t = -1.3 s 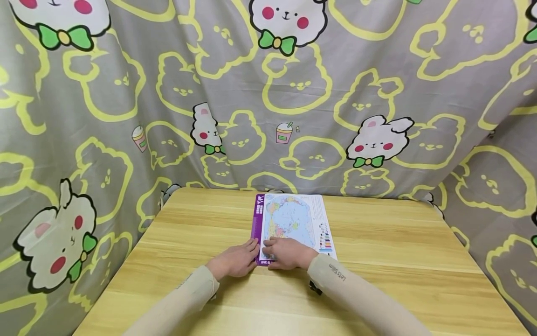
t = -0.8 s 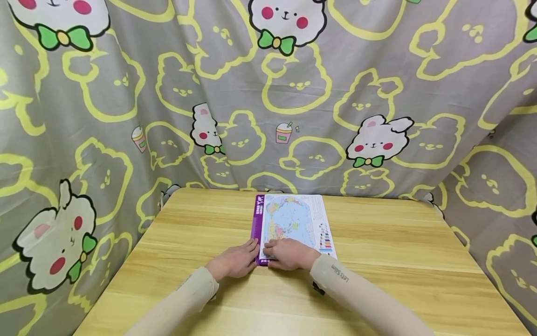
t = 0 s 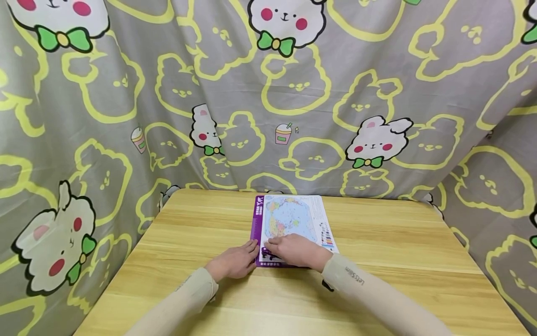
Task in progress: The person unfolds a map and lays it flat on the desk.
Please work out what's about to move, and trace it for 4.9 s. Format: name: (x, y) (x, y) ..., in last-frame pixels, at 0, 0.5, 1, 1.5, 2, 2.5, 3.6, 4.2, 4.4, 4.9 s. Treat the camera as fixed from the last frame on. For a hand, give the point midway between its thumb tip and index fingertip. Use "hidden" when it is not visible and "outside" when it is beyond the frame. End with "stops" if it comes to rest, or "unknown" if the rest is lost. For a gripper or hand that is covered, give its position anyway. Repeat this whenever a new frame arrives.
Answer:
folding world map with purple border: (293, 230) (296, 227) (299, 226) (302, 224) (303, 223) (307, 222) (314, 221) (318, 219) (320, 219) (327, 220)
right hand: (269, 251) (275, 245) (282, 241) (294, 238) (304, 236) (317, 231) (341, 227) (358, 226) (362, 226) (376, 226)

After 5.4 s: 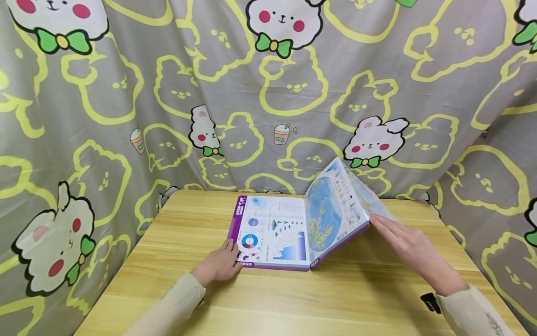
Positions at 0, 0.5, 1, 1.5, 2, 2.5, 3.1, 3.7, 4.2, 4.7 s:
folding world map with purple border: (329, 218) (332, 219) (330, 221) (329, 222) (327, 224) (323, 227) (321, 229) (318, 230) stops
left hand: (239, 256) (236, 257) (231, 255) (226, 254) (221, 253) (217, 252) (214, 252) stops
right hand: (383, 228) (391, 234) (388, 239) (386, 243) (383, 248) (381, 255) (376, 262) (372, 267) (368, 268) (366, 269)

